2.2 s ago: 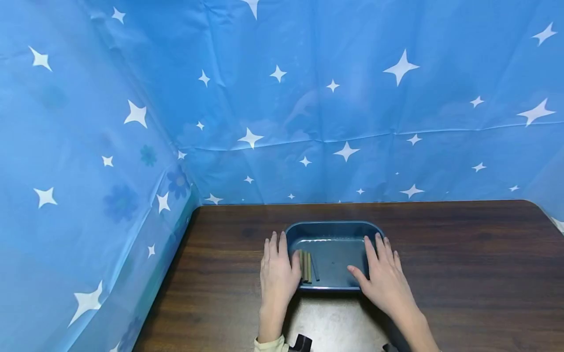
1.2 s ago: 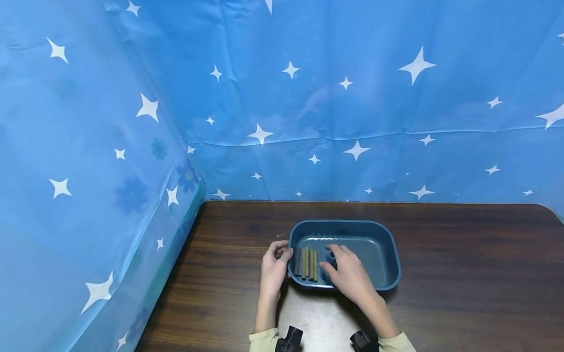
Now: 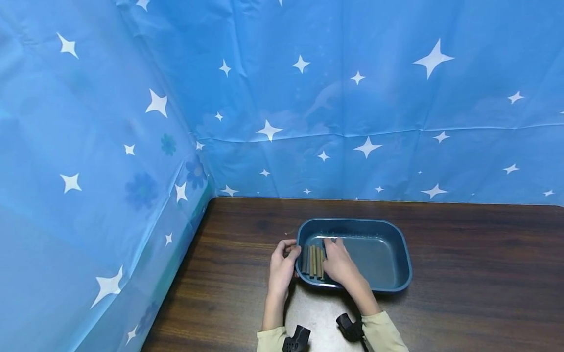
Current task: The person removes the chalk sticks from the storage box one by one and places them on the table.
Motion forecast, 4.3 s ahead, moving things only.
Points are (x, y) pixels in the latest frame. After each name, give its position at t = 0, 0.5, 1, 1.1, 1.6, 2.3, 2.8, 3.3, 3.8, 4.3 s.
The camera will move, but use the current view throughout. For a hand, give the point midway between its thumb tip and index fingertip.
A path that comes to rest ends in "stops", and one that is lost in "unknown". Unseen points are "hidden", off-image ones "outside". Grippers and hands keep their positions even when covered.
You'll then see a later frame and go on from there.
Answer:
blue chalk stick: hidden hidden (326, 262) (326, 260) (326, 259) (346, 250) (369, 247) (395, 251) (417, 254) (433, 264)
right hand: (318, 243) (318, 251) (319, 247) (318, 246) (317, 244) (335, 231) (356, 227) (380, 232) (401, 234) (417, 244)

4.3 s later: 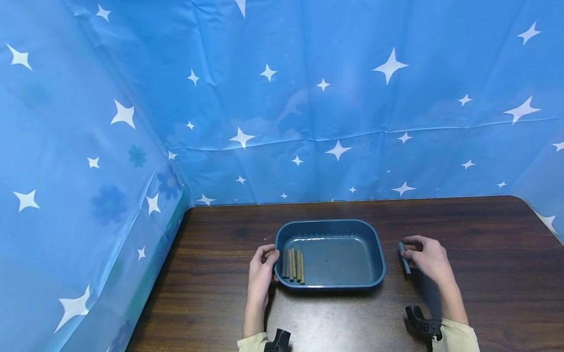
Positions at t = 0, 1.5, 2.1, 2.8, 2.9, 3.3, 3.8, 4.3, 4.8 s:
right hand: (390, 241) (395, 241) (390, 223) (353, 222) (346, 224) (317, 236) (291, 249) (281, 252) (288, 247)

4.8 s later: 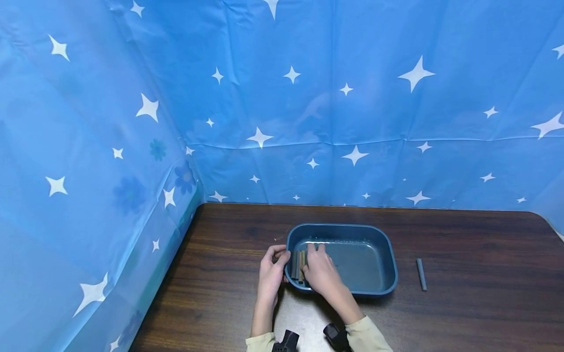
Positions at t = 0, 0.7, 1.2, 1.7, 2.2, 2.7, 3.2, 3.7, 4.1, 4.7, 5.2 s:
brown chalk stick: hidden (309, 262) (311, 266) (321, 262) (350, 251) (380, 251) (400, 253) (416, 257) (425, 262) (428, 269) (427, 272)
right hand: (299, 249) (302, 255) (302, 250) (311, 247) (338, 235) (366, 235) (384, 236) (399, 240) (408, 244) (412, 251) (410, 253)

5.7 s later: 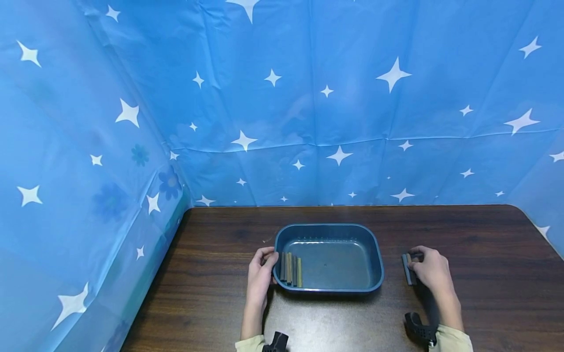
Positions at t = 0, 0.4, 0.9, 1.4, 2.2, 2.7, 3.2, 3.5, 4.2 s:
right hand: (396, 250) (396, 249) (394, 235) (381, 226) (341, 228) (319, 233) (296, 246) (289, 250) (284, 251)

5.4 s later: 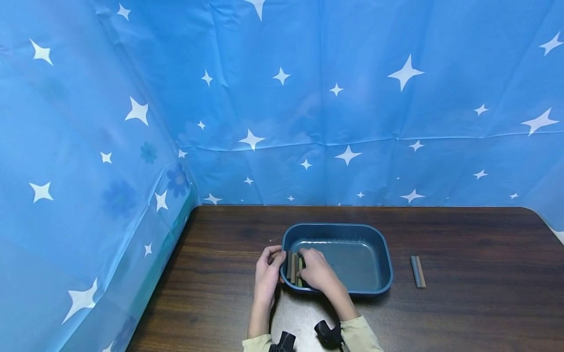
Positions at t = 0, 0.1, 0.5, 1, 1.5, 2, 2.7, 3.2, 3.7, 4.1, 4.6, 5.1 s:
yellow-green chalk stick: (300, 272) (301, 272) (301, 270) (301, 268) (301, 265) (307, 260) (321, 251) (332, 248) (346, 245) (354, 244) (361, 245) (380, 251)
right hand: (291, 257) (292, 257) (294, 256) (292, 253) (292, 250) (298, 244) (312, 235) (322, 233) (336, 229) (344, 228) (351, 229) (368, 234)

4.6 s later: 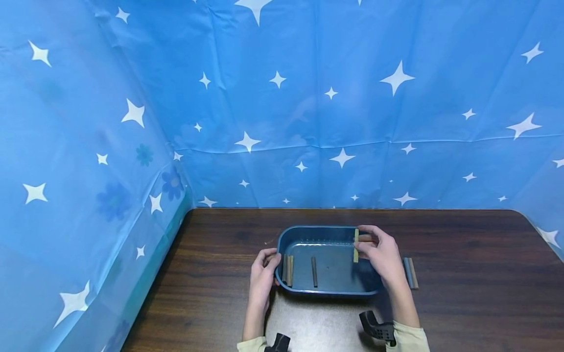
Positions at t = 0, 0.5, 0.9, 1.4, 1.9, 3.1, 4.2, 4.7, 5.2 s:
yellow-green chalk stick: (356, 245) (374, 252) (386, 254) (396, 260) (417, 267) (419, 274) (420, 279) (420, 279) hidden
right hand: (346, 230) (362, 235) (372, 238) (381, 244) (399, 249) (402, 256) (402, 241) (386, 234) (365, 234)

